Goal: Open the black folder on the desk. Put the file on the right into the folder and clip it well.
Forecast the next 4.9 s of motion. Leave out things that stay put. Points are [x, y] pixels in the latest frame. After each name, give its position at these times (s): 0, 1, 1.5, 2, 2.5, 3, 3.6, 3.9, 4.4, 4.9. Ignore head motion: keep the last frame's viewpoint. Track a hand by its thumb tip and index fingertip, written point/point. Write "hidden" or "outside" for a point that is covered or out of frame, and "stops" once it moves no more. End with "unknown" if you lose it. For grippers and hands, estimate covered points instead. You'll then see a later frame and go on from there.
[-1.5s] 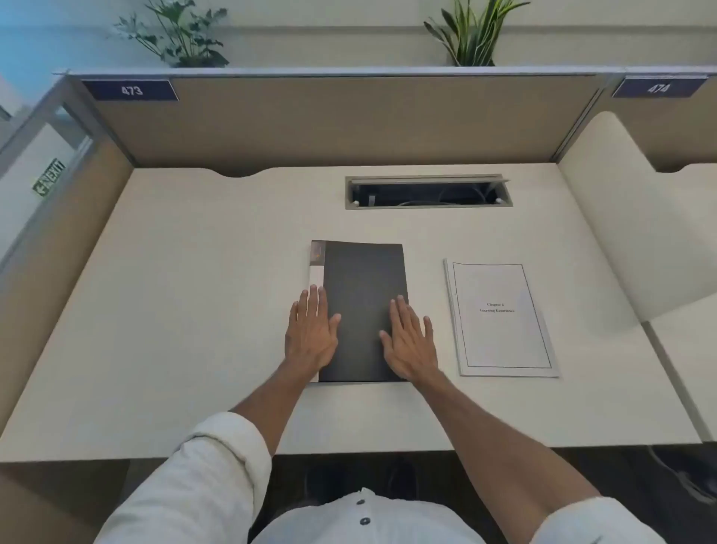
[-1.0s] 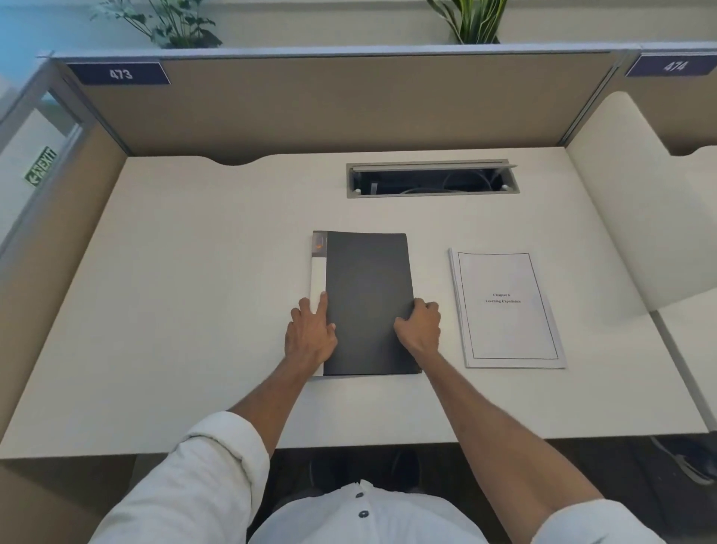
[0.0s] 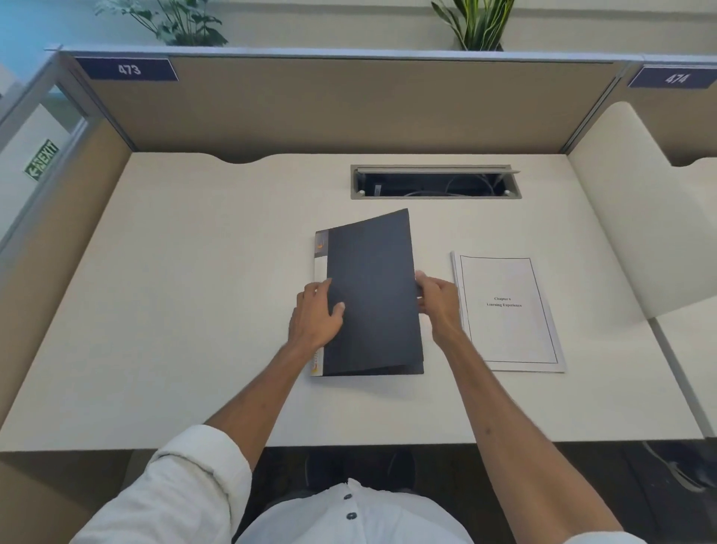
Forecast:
black clip folder: [369, 297] [310, 305] stops
left hand: [342, 302]/[329, 279] [221, 296]/[186, 259] [227, 304]/[197, 286] [267, 294]/[240, 271] [322, 308]/[312, 273] [323, 309]/[309, 277] [321, 299]/[323, 284] [320, 275]/[327, 274] [306, 285]/[320, 254] [323, 275]/[327, 248]
right hand: [420, 275]/[412, 297] [273, 333]/[280, 298] [270, 336]/[278, 303] [332, 315]/[337, 282] [351, 318]/[358, 286] [350, 317]/[357, 286] [349, 317]/[357, 287] [350, 317]/[358, 287] [350, 317]/[358, 286] [359, 312]/[365, 280]

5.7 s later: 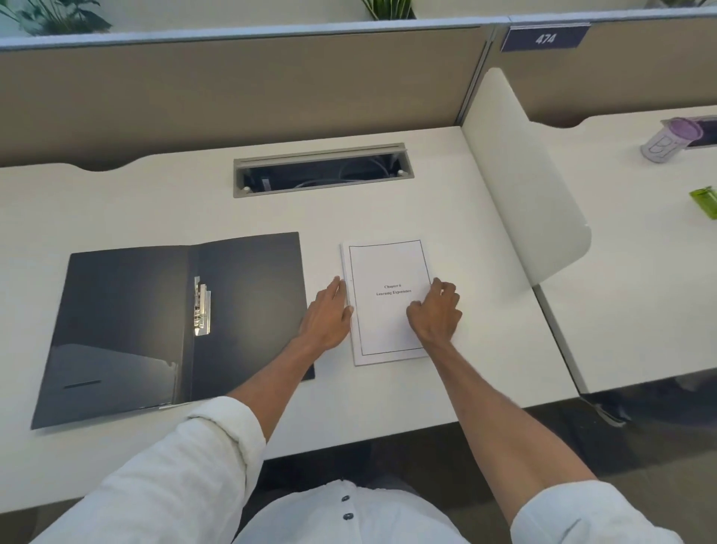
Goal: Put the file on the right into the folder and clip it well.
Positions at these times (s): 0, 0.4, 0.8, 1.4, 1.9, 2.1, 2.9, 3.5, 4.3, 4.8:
stack of white printed papers: [392, 299] [394, 299] [395, 298] [388, 293] [298, 289] [269, 299] [249, 309] stops
left hand: [347, 307]/[340, 281] [359, 315]/[349, 292] [359, 314]/[351, 290] [343, 302]/[337, 280] [231, 310]/[243, 294] [203, 330]/[213, 310] [178, 345]/[191, 335] [186, 348]/[196, 340] [219, 388]/[205, 327] [220, 382]/[199, 329]
right hand: [422, 306]/[435, 287] [429, 301]/[442, 292] [430, 299]/[440, 287] [424, 292]/[423, 285] [334, 287]/[335, 284] [303, 295]/[305, 291] [280, 298]/[285, 291] [286, 299]/[297, 295] [266, 274]/[270, 257] [242, 261]/[245, 243]

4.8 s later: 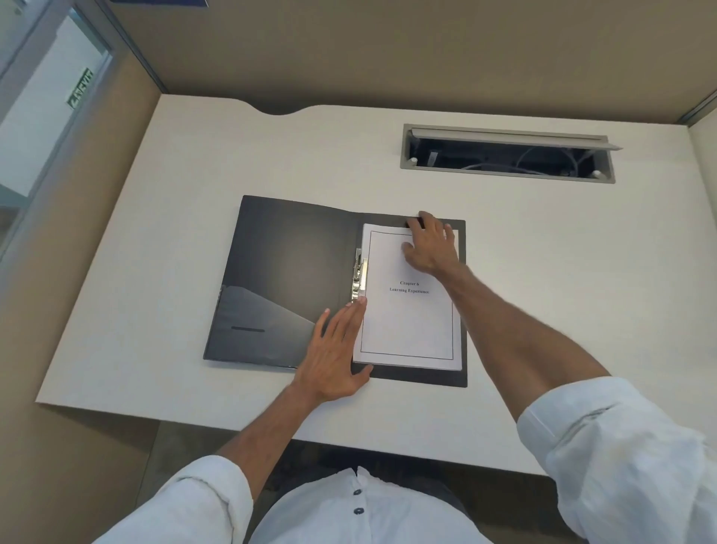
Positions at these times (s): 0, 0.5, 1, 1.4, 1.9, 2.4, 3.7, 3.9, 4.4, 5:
left hand: [374, 365]/[361, 305] [373, 364]/[367, 305] [367, 347]/[353, 303] [342, 322]/[346, 322] [350, 329]/[353, 330] [350, 335]/[354, 352] [345, 277]/[342, 256] [348, 272]/[347, 248] [346, 267]/[356, 245] [352, 294]/[352, 288]
right hand: [412, 244]/[414, 224] [416, 239]/[413, 224] [432, 243]/[431, 222] [479, 315]/[469, 303] [474, 328]/[466, 320] [473, 330]/[466, 322] [403, 307]/[404, 270] stops

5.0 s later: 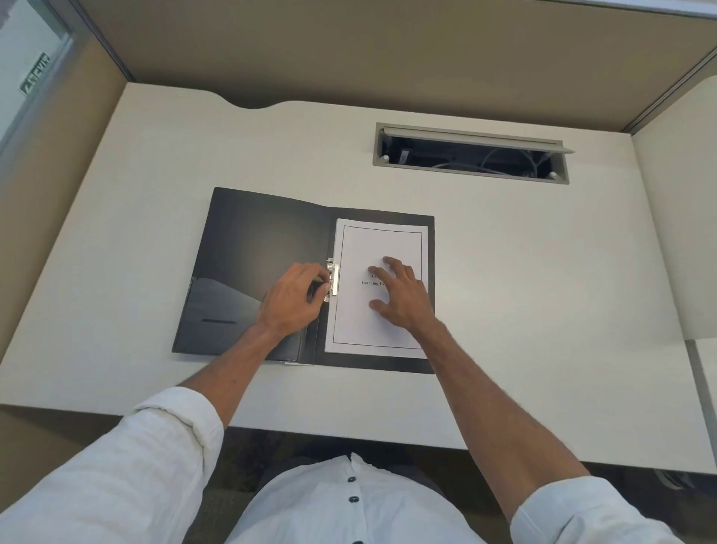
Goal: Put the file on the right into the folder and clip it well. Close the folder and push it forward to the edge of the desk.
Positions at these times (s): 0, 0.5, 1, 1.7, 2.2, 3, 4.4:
black clip folder: [315, 283] [315, 283] [315, 283] [315, 283] [311, 286] [359, 296] [392, 292]
left hand: [325, 285]/[325, 280] [330, 290]/[317, 246] [330, 293]/[317, 252] [263, 272]/[254, 244] [190, 269]/[184, 250] [297, 246]/[309, 221] [347, 301]/[334, 272]
right hand: [372, 301]/[374, 267] [373, 301]/[374, 266] [373, 301]/[374, 267] [340, 288]/[341, 257] [280, 307]/[278, 265] [327, 256]/[320, 251] [429, 320]/[432, 285]

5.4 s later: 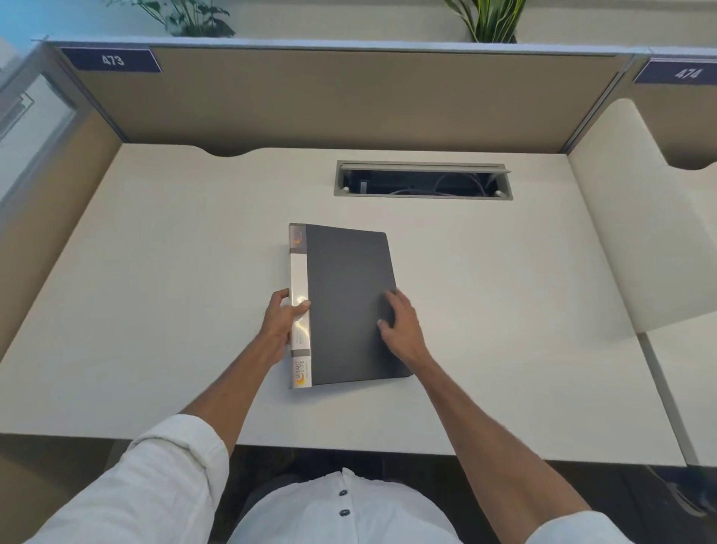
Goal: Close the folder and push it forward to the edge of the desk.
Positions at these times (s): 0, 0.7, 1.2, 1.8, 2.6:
black clip folder: [347, 305] [287, 258] [268, 206] [280, 193] [281, 191]
left hand: [309, 307]/[298, 295] [244, 266]/[240, 252] [229, 215]/[232, 204] [244, 196]/[240, 184] [249, 195]/[238, 179]
right hand: [386, 322]/[393, 293] [334, 259]/[332, 251] [317, 216]/[308, 210] [326, 198]/[329, 192] [318, 197]/[327, 188]

